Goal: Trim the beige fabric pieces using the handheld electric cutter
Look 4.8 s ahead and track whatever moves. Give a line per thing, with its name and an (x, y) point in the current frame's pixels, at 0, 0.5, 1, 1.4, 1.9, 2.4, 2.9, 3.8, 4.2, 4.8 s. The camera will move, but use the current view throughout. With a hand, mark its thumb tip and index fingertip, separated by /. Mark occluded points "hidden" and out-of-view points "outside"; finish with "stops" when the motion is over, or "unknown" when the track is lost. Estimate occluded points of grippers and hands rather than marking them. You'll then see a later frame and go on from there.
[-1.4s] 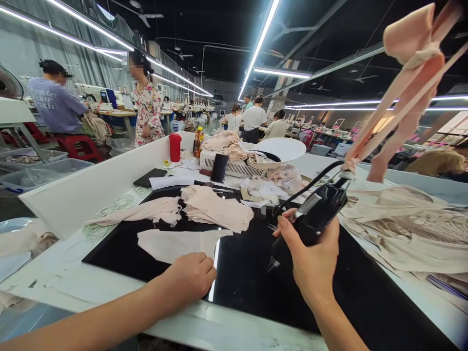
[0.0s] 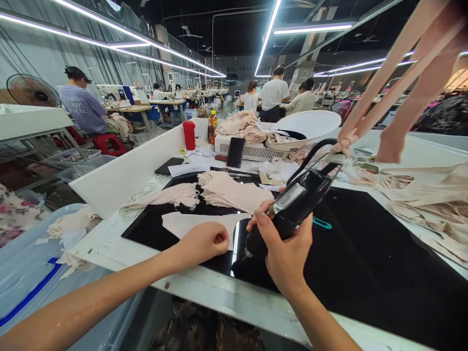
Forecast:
single beige fabric piece: (201, 224) (197, 232) stops
black handheld electric cutter: (291, 210) (289, 205) (293, 204) (310, 213) (304, 215) (300, 215) (302, 214) (300, 211) (295, 212) (294, 211)
left hand: (224, 244)/(223, 247) (230, 237)/(226, 242) (229, 248)/(227, 252) (231, 257)/(236, 262) (225, 258)/(234, 263) (233, 249)/(235, 252) (236, 255)/(235, 253) (239, 254)/(236, 258) stops
right hand: (254, 212)/(274, 205) (254, 206)/(276, 198) (260, 205)/(282, 190) (269, 216)/(292, 202) (262, 219)/(286, 205) (259, 219)/(281, 209) (260, 219)/(282, 208) (256, 215)/(280, 203) (258, 215)/(277, 206) (256, 215)/(276, 204)

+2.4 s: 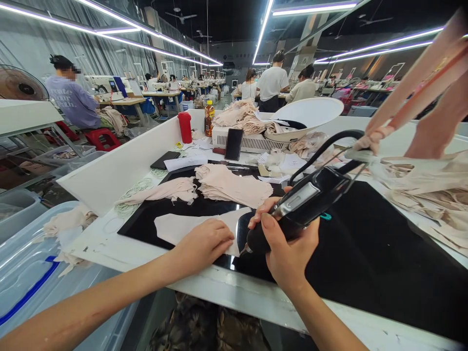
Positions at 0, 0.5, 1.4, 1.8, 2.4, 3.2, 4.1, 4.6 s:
single beige fabric piece: (197, 227) (196, 228) (197, 228) (197, 228) (196, 227) (194, 241) (189, 244) (189, 244)
black handheld electric cutter: (300, 207) (301, 205) (298, 202) (294, 204) (292, 202) (312, 180) (301, 178) (300, 179)
left hand: (232, 242)/(234, 245) (235, 248)/(234, 246) (238, 247)/(235, 251) (237, 247)/(234, 251) (237, 244)/(236, 250) (243, 246)/(251, 239) (243, 246)/(249, 231) (243, 247)/(250, 231)
right hand: (258, 213)/(281, 201) (259, 213)/(282, 200) (255, 208)/(280, 195) (257, 208)/(276, 198) (255, 208)/(275, 197) (278, 181)/(300, 178) (270, 181)/(290, 179) (270, 180)/(289, 178)

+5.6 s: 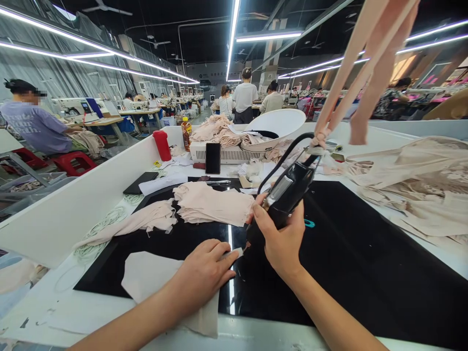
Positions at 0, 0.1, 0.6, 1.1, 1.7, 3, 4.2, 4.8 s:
black handheld electric cutter: (282, 200) (282, 200) (282, 198) (293, 206) (295, 209) (283, 211) (291, 218) (303, 219)
left hand: (233, 273)/(240, 254) (233, 273)/(240, 254) (232, 271)/(238, 257) (228, 273)/(234, 271) (228, 277)/(237, 276) (231, 276)/(242, 274) (227, 283)/(241, 280) (225, 282)/(240, 282)
right hand: (252, 204)/(271, 198) (252, 204)/(272, 199) (252, 205)/(269, 200) (258, 210)/(280, 204) (259, 211)/(283, 204) (248, 214)/(270, 205) (252, 225)/(272, 221) (262, 225)/(283, 213)

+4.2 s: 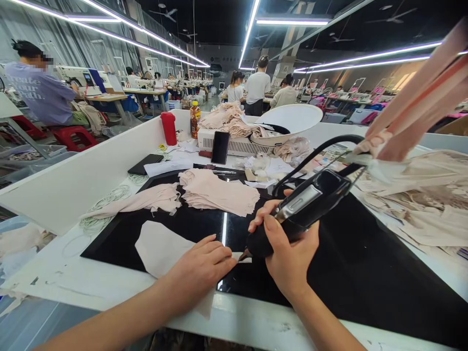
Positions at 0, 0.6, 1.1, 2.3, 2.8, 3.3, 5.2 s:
single beige fabric piece: (181, 258) (181, 258) (182, 254) (186, 258) (187, 256) (187, 255) (192, 251)
black handheld electric cutter: (301, 210) (313, 212) (319, 220) (327, 218) (302, 215) (289, 210) (274, 213)
left hand: (225, 265)/(238, 264) (223, 264)/(238, 265) (204, 269)/(227, 261) (233, 305)/(236, 269) (232, 305)/(235, 270) (230, 304)/(235, 271) (227, 285)/(219, 260)
right hand: (261, 213)/(281, 211) (270, 215)/(292, 205) (269, 222)/(295, 217) (274, 221)/(304, 208) (258, 218)/(283, 207) (250, 214)/(272, 207) (246, 210)/(274, 200)

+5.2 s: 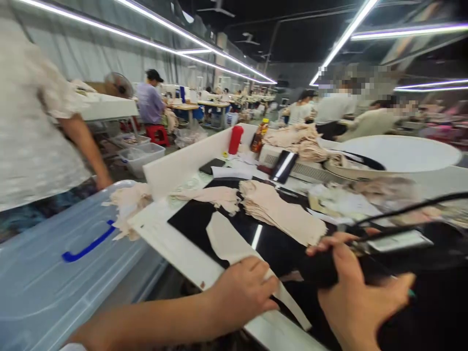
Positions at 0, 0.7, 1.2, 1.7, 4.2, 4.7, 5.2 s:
black handheld electric cutter: (380, 255) (361, 237) (375, 240) (359, 236) hidden hidden (399, 260)
left hand: (274, 306)/(269, 276) (271, 305)/(275, 285) stops
right hand: (339, 239)/(378, 241) (315, 225)/(344, 223) (324, 227)/(355, 226) (317, 225)/(343, 227) unknown

